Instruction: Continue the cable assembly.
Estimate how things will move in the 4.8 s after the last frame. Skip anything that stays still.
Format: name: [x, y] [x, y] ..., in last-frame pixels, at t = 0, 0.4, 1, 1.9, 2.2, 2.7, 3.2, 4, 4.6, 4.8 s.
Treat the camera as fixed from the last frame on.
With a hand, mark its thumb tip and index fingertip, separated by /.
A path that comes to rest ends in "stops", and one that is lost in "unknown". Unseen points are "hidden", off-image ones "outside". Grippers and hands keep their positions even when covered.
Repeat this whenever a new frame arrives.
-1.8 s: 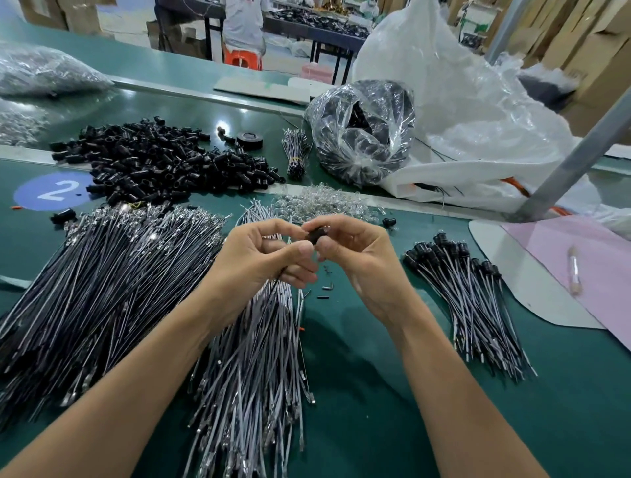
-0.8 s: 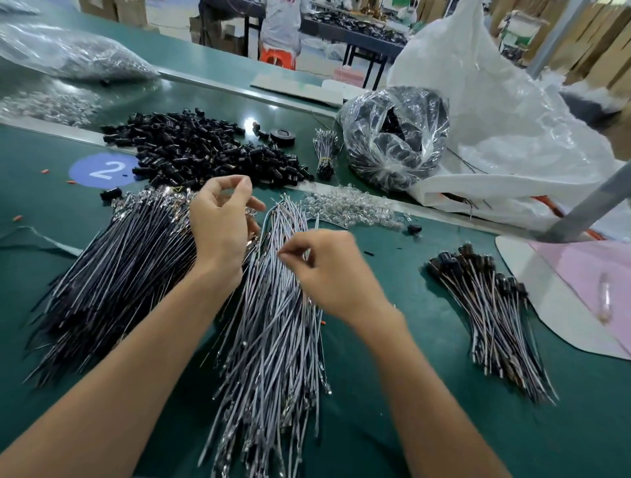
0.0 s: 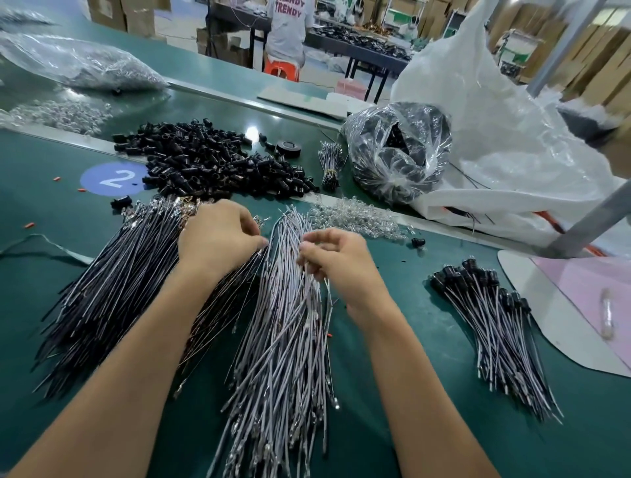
gray wire with metal terminal: [308, 264] [344, 264] [358, 218] [367, 217] [379, 231] [387, 216] [375, 216] [388, 222] [391, 225] [381, 224]
black wire with metal terminal: hidden hidden hidden [353, 226] [371, 234] [376, 216] [365, 215] [375, 226] [374, 229] [369, 230]
black plastic socket: hidden hidden hidden hidden hidden hidden [243, 204] [327, 220] [329, 224] [334, 227]
left hand: [268, 238]/[261, 236] [259, 251]/[261, 256] [291, 190]/[291, 186] [332, 264]/[349, 227] [349, 246]/[345, 233] [226, 195]/[234, 196] [233, 198]/[241, 200] [318, 226]/[327, 216] [322, 230]/[329, 220] [328, 233]/[334, 223]
right hand: [301, 247]/[300, 242] [347, 232]/[339, 229] [355, 223]/[350, 219] [357, 220]/[353, 214] [380, 219]/[373, 217] [378, 222]/[372, 218] [369, 223]/[363, 220] [383, 224]/[382, 217] [386, 225]/[384, 220] [379, 227]/[377, 222]

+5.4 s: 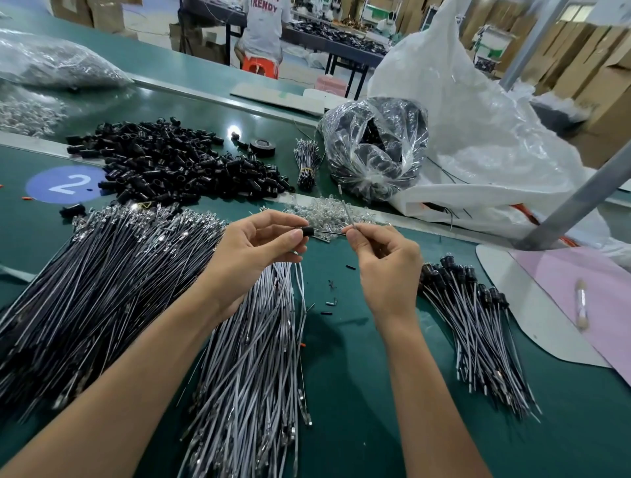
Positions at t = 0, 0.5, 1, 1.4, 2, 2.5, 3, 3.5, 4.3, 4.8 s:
gray wire with metal terminal: [353, 228] [350, 229] [347, 233] [343, 236] [336, 240] [330, 244] [327, 243] [327, 243] [321, 246] [321, 250]
black wire with metal terminal: [339, 234] [336, 235] [334, 239] [332, 241] [319, 244] [324, 248] [322, 248] stops
black plastic socket: [307, 232] [308, 233] [308, 237] [309, 238] [312, 242] [290, 224] [289, 226] [292, 228] [307, 240] [309, 245]
left hand: [299, 237]/[306, 226] [302, 238]/[308, 227] [301, 238]/[309, 227] [309, 244]/[313, 229] [307, 240]/[305, 233] [280, 224]/[284, 218] [280, 228]/[282, 218] [282, 228]/[285, 220] [299, 241]/[299, 227] [300, 249]/[303, 234]
right hand: [347, 230]/[346, 225] [343, 232]/[340, 228] [343, 233]/[341, 235] [343, 234]/[340, 234] [320, 241]/[320, 239] [338, 243]/[337, 233] [330, 250]/[328, 244] [332, 248]/[329, 242] [320, 247]/[320, 245] [318, 251]/[318, 249]

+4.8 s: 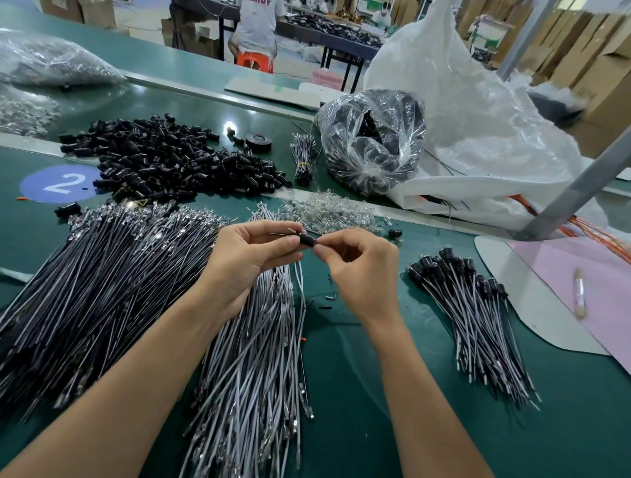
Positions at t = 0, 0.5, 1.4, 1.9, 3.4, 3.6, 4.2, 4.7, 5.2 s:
gray wire with metal terminal: [319, 244] [320, 242] [321, 237] [318, 237] [392, 259] [337, 288] [319, 281] [313, 283] [314, 277]
black wire with metal terminal: [317, 244] [320, 246] [319, 235] [316, 235] [394, 254] [336, 285] [323, 291] [315, 289] [319, 287]
black plastic socket: [307, 239] [308, 239] [310, 241] [313, 250] [395, 206] [318, 230] [307, 226] [303, 237] [301, 234]
left hand: [298, 244]/[301, 229] [299, 245]/[304, 229] [304, 251]/[306, 233] [307, 258]/[309, 241] [288, 215]/[311, 222] [312, 232]/[327, 239] [311, 236]/[317, 226] [300, 223]/[304, 217] [296, 219]/[301, 215]
right hand: [316, 246]/[316, 243] [323, 241]/[319, 236] [324, 240]/[328, 235] [328, 252]/[322, 237] [400, 209]/[384, 206] [321, 239]/[319, 216] [305, 246]/[302, 250] [296, 251]/[305, 243] [301, 250]/[305, 250]

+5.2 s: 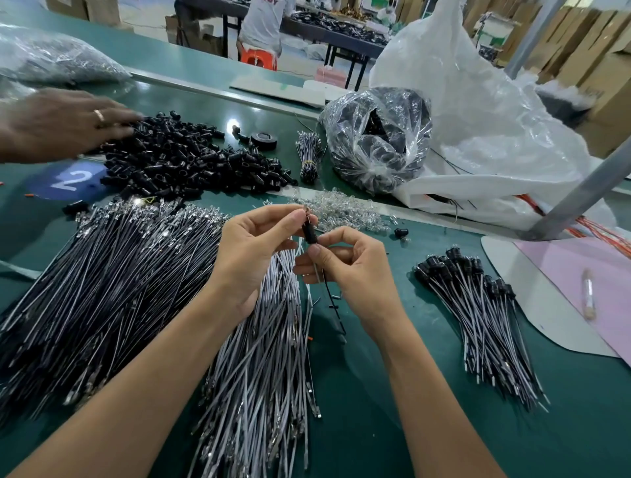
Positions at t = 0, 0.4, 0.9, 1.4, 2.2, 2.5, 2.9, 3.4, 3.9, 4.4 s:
gray wire with metal terminal: [321, 276] [318, 277] [315, 274] [314, 275] [322, 282] [324, 285] [326, 278] [326, 280] [322, 290] [312, 288]
black plastic socket: [309, 233] [306, 234] [306, 231] [309, 229] [309, 232] [309, 234] [311, 217] [316, 222] [317, 219] [311, 216]
left hand: [304, 217]/[309, 213] [304, 218]/[305, 212] [300, 215]/[303, 211] [301, 213]/[304, 209] [308, 218]/[309, 219] [305, 222]/[306, 221] [320, 234]/[324, 216] [322, 241]/[323, 213] [323, 238]/[322, 220] [326, 232]/[328, 226]
right hand: [308, 248]/[312, 248] [304, 249]/[311, 253] [304, 247]/[315, 254] [307, 245]/[319, 251] [303, 245]/[304, 240] [304, 247]/[303, 246] [310, 244]/[315, 247] [302, 246]/[307, 246] [300, 246]/[303, 255] [295, 251]/[293, 250]

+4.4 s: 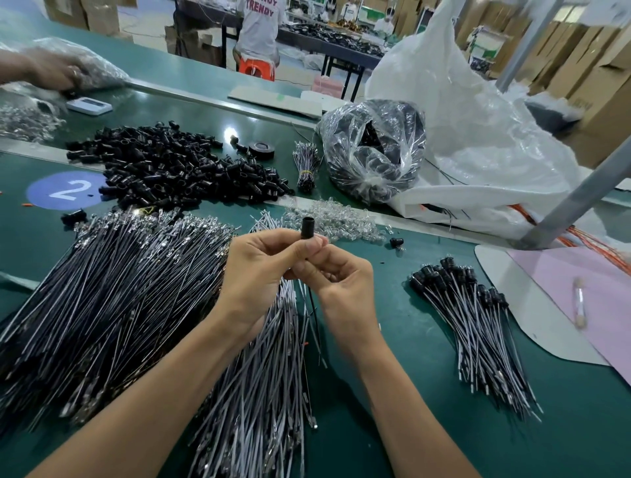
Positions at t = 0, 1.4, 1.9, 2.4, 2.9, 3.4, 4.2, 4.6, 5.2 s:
gray wire with metal terminal: [309, 299] [269, 292] [278, 284] [282, 290] hidden hidden [286, 287] [527, 309] hidden
black wire with metal terminal: [313, 301] [267, 294] [276, 286] [280, 292] hidden hidden [284, 291] [529, 313] hidden
black plastic socket: [308, 228] [300, 239] [313, 249] [320, 259] [323, 265] [321, 271] [336, 244] [508, 235] hidden
small clear bulb: hidden hidden [330, 242] [324, 256] [328, 264] [324, 268] [347, 235] hidden hidden
left hand: [322, 244]/[324, 237] [302, 246]/[302, 242] [316, 258]/[312, 254] [317, 264]/[317, 260] [323, 271]/[324, 265] [324, 279]/[325, 273] [322, 262]/[323, 244] [278, 203]/[295, 225] [248, 225]/[250, 223]
right hand: [291, 261]/[290, 260] [338, 239]/[331, 240] [339, 242]/[328, 235] [333, 257]/[320, 249] [329, 264]/[329, 261] [323, 270]/[322, 267] [339, 241]/[330, 236] [515, 224]/[487, 232] [363, 246]/[356, 242]

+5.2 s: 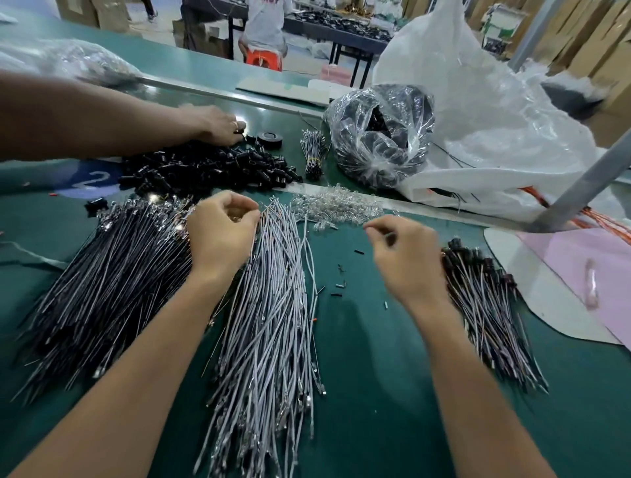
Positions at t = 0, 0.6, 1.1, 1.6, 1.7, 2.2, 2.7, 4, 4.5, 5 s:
black wire with metal terminal: hidden hidden [287, 224] [319, 224] [334, 242] [325, 261] [316, 261] [335, 241] [356, 241] [341, 230]
gray wire with metal terminal: hidden hidden hidden hidden hidden hidden hidden [329, 219] [321, 224] [327, 259]
left hand: [257, 210]/[259, 207] [249, 242]/[247, 245] [269, 206]/[271, 207] [270, 217]/[267, 214] [258, 231]/[254, 229] [236, 255]/[237, 254] [248, 284]/[237, 292] [334, 224]/[337, 219] [327, 222]/[327, 219] [315, 221]/[317, 217]
right hand: [369, 228]/[362, 225] [324, 247]/[315, 244] [305, 233]/[298, 233] [313, 232]/[302, 229] [331, 223]/[320, 221] [321, 231]/[311, 232] [313, 239]/[303, 240] [331, 224]/[328, 215] [359, 211]/[360, 204] [346, 229]/[331, 222]

